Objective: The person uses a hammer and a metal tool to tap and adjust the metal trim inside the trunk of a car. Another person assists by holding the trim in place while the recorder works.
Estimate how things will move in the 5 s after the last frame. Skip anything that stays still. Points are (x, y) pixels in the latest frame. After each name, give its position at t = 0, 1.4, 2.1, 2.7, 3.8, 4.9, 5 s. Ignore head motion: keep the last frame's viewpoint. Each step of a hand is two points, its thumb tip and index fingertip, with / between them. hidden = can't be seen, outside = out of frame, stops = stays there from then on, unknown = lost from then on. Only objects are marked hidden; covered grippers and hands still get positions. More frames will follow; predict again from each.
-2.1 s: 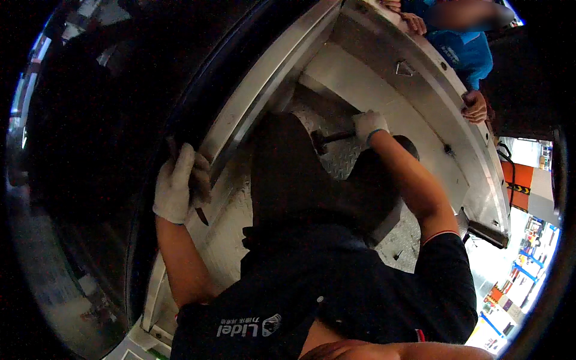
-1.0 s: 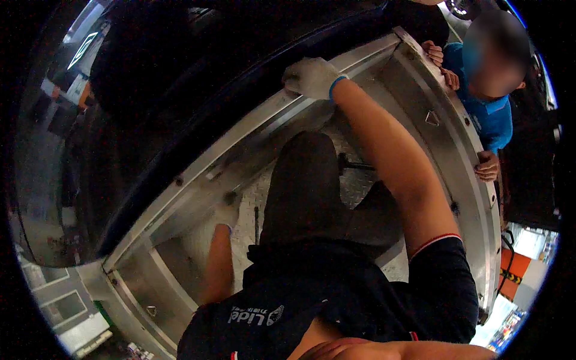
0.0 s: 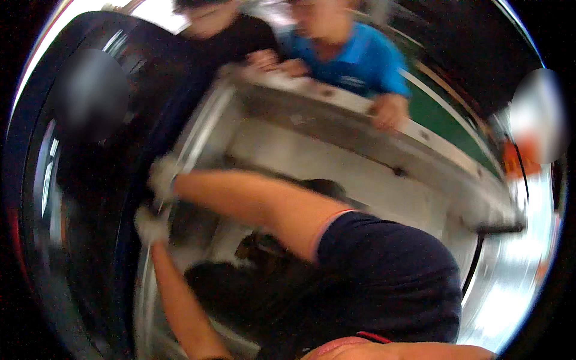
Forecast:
left hand: (168, 209)/(147, 205) (160, 211)/(142, 202) (173, 221)/(151, 216) (174, 215)/(156, 205) (173, 210)/(157, 199) (177, 209)/(160, 201) (179, 209)/(160, 201)
right hand: (161, 196)/(162, 185) (156, 193)/(154, 180) (168, 184)/(165, 178) (184, 197)/(178, 178) (173, 189)/(175, 175) (179, 199)/(169, 182) (182, 199)/(170, 182)

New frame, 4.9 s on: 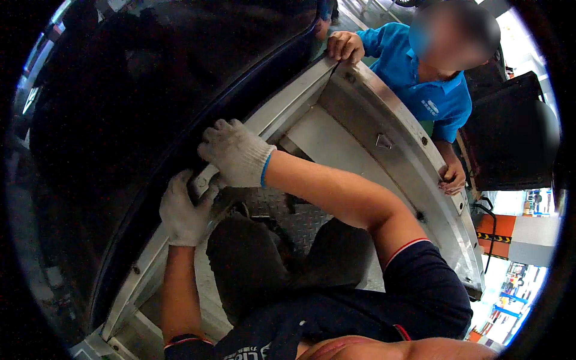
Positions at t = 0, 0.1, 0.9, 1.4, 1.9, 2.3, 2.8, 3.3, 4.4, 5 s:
short-handled sledge hammer: (293, 202) (293, 202) (293, 202) (293, 202) (302, 202) (300, 202) (305, 201) (307, 201) (303, 204) (360, 247)
dark steel chisel: hidden hidden (218, 271) (218, 271) (218, 271) (218, 271) (223, 275) (225, 277) (173, 351) (295, 212)
left hand: (210, 191)/(187, 173) (213, 191)/(187, 173) (210, 193)/(184, 173) (208, 205)/(177, 187) (210, 203)/(176, 187) (209, 207)/(175, 188) (201, 235)/(183, 229) (235, 274)/(228, 280) (100, 292)/(131, 287) (312, 221)/(316, 205)
right hand: (218, 180)/(208, 151) (221, 179)/(209, 152) (225, 172)/(208, 146) (281, 189)/(276, 173) (301, 203)/(304, 191) (299, 203)/(302, 194) (308, 207)/(303, 194) (312, 203)/(313, 194) (317, 218)/(316, 200) (354, 253)/(355, 247)

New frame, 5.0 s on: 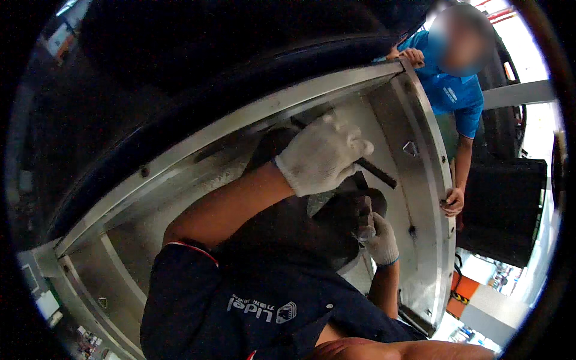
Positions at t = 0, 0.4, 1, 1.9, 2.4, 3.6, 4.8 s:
short-handled sledge hammer: (364, 225) (362, 238) (355, 236) (432, 171) (479, 184) (524, 270) (455, 198)
dark steel chisel: (345, 152) (343, 144) (339, 142) (334, 105) (349, 116) (334, 104) (341, 107)
left hand: (353, 168)/(365, 152) (359, 165)/(356, 144) (358, 163)/(350, 140) (358, 97)/(336, 111) (375, 105)/(355, 116) (359, 90)/(348, 99) (370, 94)/(349, 107)
right hand: (358, 228)/(360, 223) (347, 233)/(354, 224) (344, 231)/(347, 224) (452, 193)/(461, 160) (444, 194)/(449, 176) unknown

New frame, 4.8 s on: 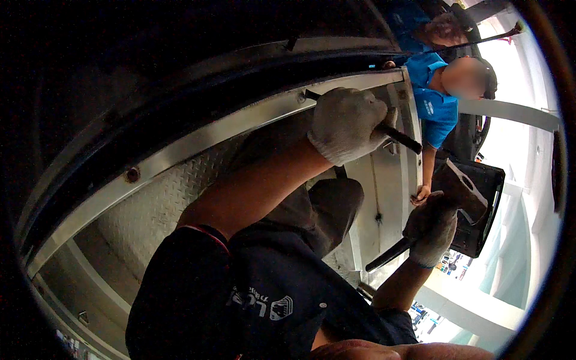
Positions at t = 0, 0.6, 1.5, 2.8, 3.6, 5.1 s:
short-handled sledge hammer: (443, 211) (431, 202) (403, 221) (492, 247) (389, 222) (476, 213)
dark steel chisel: (364, 121) (365, 125) (362, 148) (363, 123) (358, 146) (355, 123)
left hand: (396, 118)/(371, 123) (393, 120)/(373, 121) (390, 153)/(372, 148) (394, 116)/(370, 122) (387, 151)/(369, 148) (380, 131)/(364, 121)
right hand: (450, 205)/(435, 195) (439, 213)/(427, 186) (408, 217)/(390, 217) (502, 242)/(503, 212) (395, 219)/(378, 216) (506, 218)/(510, 213)

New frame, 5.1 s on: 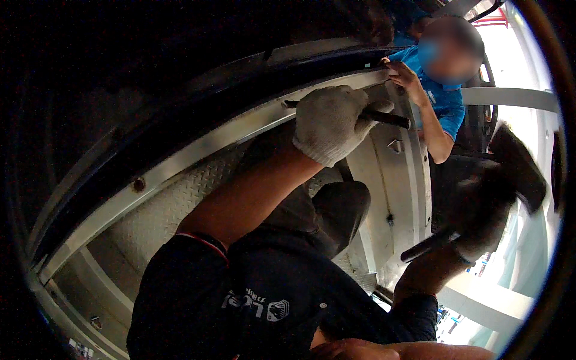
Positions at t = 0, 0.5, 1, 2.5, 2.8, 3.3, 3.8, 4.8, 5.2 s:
short-handled sledge hammer: (491, 198) (472, 200) (454, 201) (441, 183) (434, 174) (491, 216) (438, 188) (433, 174) (510, 229)
left hand: (376, 118)/(358, 109) (388, 125)/(368, 117) (372, 118)/(356, 111) (384, 111)/(366, 105) (385, 111)/(367, 105) (379, 114)/(363, 111) (387, 112)/(364, 111) (383, 109)/(360, 112) (385, 103)/(359, 109)
right hand: (523, 200)/(527, 193) (488, 197)/(476, 186) (465, 195)/(446, 182) (458, 173)/(432, 169) (437, 165)/(424, 152) (495, 190)/(489, 169) (424, 190)/(430, 175) (440, 165)/(415, 155) (532, 201)/(522, 181)

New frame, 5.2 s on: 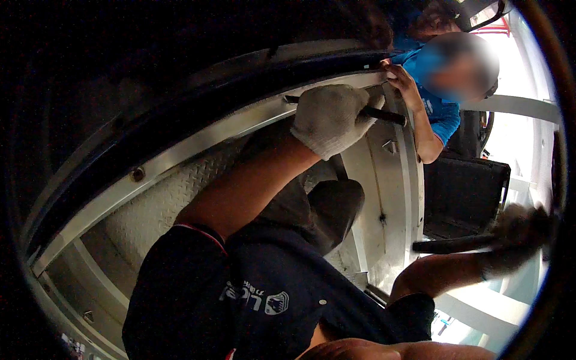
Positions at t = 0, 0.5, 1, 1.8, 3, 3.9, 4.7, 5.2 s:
short-handled sledge hammer: (504, 239) (436, 196) (424, 193) (440, 204) (438, 208) (424, 187) (427, 216) (362, 238)
dark steel chisel: (347, 109) (357, 119) (350, 114) (352, 116) (350, 118) (345, 113) (347, 127) (319, 220)
left hand: (385, 108)/(357, 112) (388, 121)/(371, 119) (383, 117)/(365, 114) (384, 120)/(368, 120) (378, 133)/(371, 123) (378, 126)/(367, 117) (372, 145)/(368, 135) (324, 231)/(323, 223)
right hand: (527, 213)/(518, 192) (424, 194)/(420, 184) (404, 196)/(409, 186) (427, 195)/(431, 194) (440, 203)/(425, 201) (421, 172)/(420, 163) (402, 216)/(413, 208) (359, 231)/(351, 235)

